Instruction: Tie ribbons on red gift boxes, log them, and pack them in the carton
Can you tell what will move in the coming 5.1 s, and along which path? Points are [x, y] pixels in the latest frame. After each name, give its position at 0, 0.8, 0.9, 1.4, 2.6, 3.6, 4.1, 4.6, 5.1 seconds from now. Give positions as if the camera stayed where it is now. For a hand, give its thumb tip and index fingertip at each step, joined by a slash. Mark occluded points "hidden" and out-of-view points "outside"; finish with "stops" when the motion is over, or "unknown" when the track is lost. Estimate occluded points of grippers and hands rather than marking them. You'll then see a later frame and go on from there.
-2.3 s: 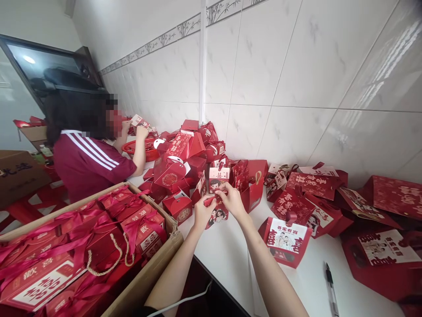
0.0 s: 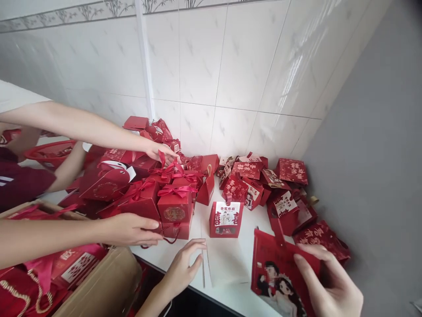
red window gift box with white couple tag: [226, 219] [226, 219] [226, 219] [226, 219] [226, 219] [226, 219] [231, 219] [236, 226] [266, 217]
red gift box with bride and groom cartoon: [284, 280] [178, 166] [178, 166] hidden hidden hidden hidden hidden hidden
stack of red ribboned hexagonal gift boxes: [162, 210] [162, 210] [162, 210] [160, 210] [147, 204] stops
white lined notebook: [226, 262] [226, 262] [226, 262] [226, 262] [226, 262] [226, 262] [226, 262] [226, 262] [234, 250]
left hand: [200, 251]/[209, 248] [194, 255]/[202, 245] [194, 256]/[201, 246] [153, 215]/[118, 213] [187, 230]/[186, 221] [213, 216]/[210, 203] [233, 200]/[227, 196] [228, 208]/[230, 205] [232, 263]/[231, 242]
right hand: [299, 255]/[301, 250] [198, 156]/[199, 151] [184, 180]/[184, 174] [180, 210]/[178, 195] [262, 247]/[257, 247] [246, 218]/[247, 210] [239, 204]/[237, 204] [248, 213]/[246, 212] [289, 210]/[287, 206]

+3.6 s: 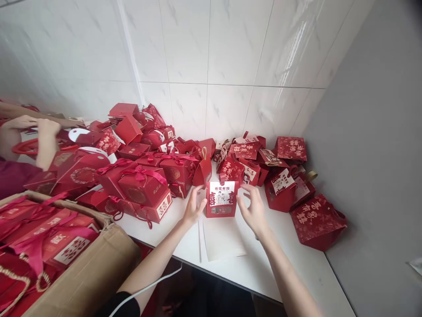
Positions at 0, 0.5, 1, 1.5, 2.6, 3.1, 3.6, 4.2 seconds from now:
red window gift box with white couple tag: [222, 199] [224, 199] [229, 205] [260, 193] [233, 209] [233, 210] stops
white lined notebook: [222, 240] [222, 240] [222, 240] [229, 228] [233, 243] stops
left hand: [206, 197]/[203, 185] [226, 180]/[219, 176] [220, 187]/[222, 184] [227, 240]/[227, 221] [236, 192]/[239, 193] [236, 194]/[243, 191] stops
right hand: [239, 196]/[239, 188] [232, 182]/[230, 183] [241, 191]/[239, 190] [282, 184]/[281, 180] [244, 195]/[243, 194] [242, 195]/[242, 197] stops

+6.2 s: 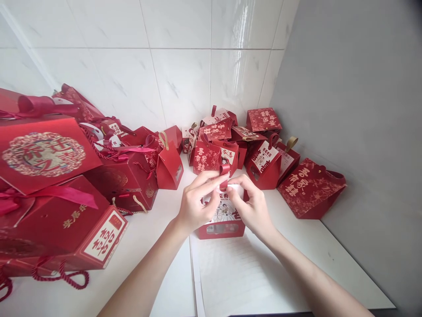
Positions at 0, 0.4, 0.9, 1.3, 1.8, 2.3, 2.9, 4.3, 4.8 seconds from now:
red window gift box with white couple tag: [220, 215] [221, 215] [221, 215] [221, 215] [243, 183] [254, 189] [227, 170] [248, 186] [250, 195]
left hand: [217, 188]/[231, 176] [218, 189]/[231, 176] [217, 189]/[231, 176] [218, 188]/[231, 177] [220, 194]/[203, 158] [236, 213]/[221, 173] [206, 173]/[212, 167] [224, 206]/[224, 179] [228, 220]/[222, 189]
right hand: [230, 187]/[226, 190] [229, 187]/[225, 189] [230, 189]/[224, 188] [230, 188]/[225, 191] [273, 167]/[269, 167] [281, 165]/[274, 161] [253, 166]/[250, 168] [289, 162]/[276, 160] [268, 160]/[270, 173]

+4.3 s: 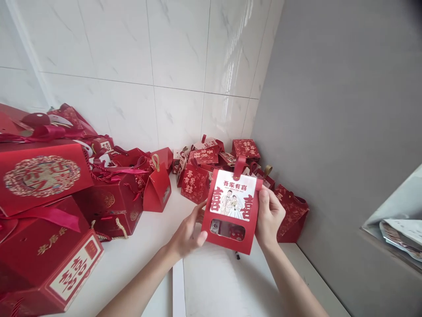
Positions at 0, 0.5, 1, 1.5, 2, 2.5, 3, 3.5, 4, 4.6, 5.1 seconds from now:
red window gift box with white couple tag: [231, 210] [233, 218] [232, 218] [231, 218] [233, 202] [229, 210] [229, 200] [231, 197] [223, 204] [224, 207] [220, 203]
left hand: [209, 230]/[211, 203] [213, 245]/[209, 213] [211, 241]/[211, 212] [211, 240]/[213, 209] [203, 212]/[207, 196] [210, 235]/[200, 193] [198, 214]/[212, 204] [204, 222]/[209, 201] [212, 236]/[191, 193] [213, 239]/[188, 198] [208, 236]/[185, 196]
right hand: [262, 189]/[254, 187] [247, 187]/[250, 198] [247, 190]/[247, 197] [250, 194]/[243, 192] [263, 191]/[257, 189] [261, 192]/[249, 185] [252, 205]/[247, 184] [251, 201]/[246, 185] [241, 202]/[236, 192] [231, 210]/[233, 200] [233, 210]/[238, 207]

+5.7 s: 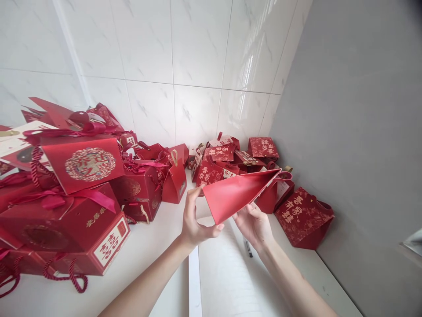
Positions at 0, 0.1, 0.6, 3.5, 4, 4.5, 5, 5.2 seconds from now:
red window gift box with white couple tag: [236, 195] [237, 196] [236, 193] hidden [195, 201] [187, 210] stops
red hexagonal gift box with ribbon bow: [84, 162] [84, 162] [84, 162] [84, 162] [87, 171] [112, 178] [133, 183] [150, 210]
right hand: [245, 205]/[248, 204] [244, 207]/[249, 207] [248, 202]/[248, 196] [208, 258]/[197, 235] [202, 197]/[212, 183] [131, 233]/[148, 194] [108, 208]/[139, 172] [100, 296]/[157, 172]

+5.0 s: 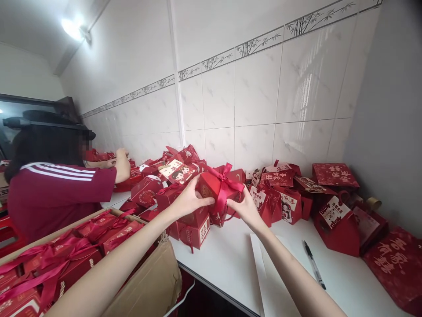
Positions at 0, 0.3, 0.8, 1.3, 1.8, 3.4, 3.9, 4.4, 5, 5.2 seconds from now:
red hexagonal gift box with ribbon bow: [218, 191] [230, 209] [229, 235] [231, 245] [233, 245] [75, 313] hidden hidden hidden hidden
black pen: [314, 264] [314, 264] [314, 264] [314, 264] [314, 264] [314, 264] [314, 264] [316, 261] [301, 235] [292, 239]
white lined notebook: [280, 280] [280, 280] [280, 280] [280, 280] [280, 280] [280, 280] [280, 280] [280, 280] [285, 263] [280, 251]
left hand: [215, 198]/[206, 174] [225, 221]/[217, 204] [217, 267]/[215, 207] [217, 278]/[216, 215] [218, 280]/[213, 210] outside/[59, 314] unknown
right hand: [223, 197]/[230, 184] [229, 228]/[244, 184] [263, 256]/[251, 207] [268, 268]/[268, 282] [289, 297]/[288, 312] unknown

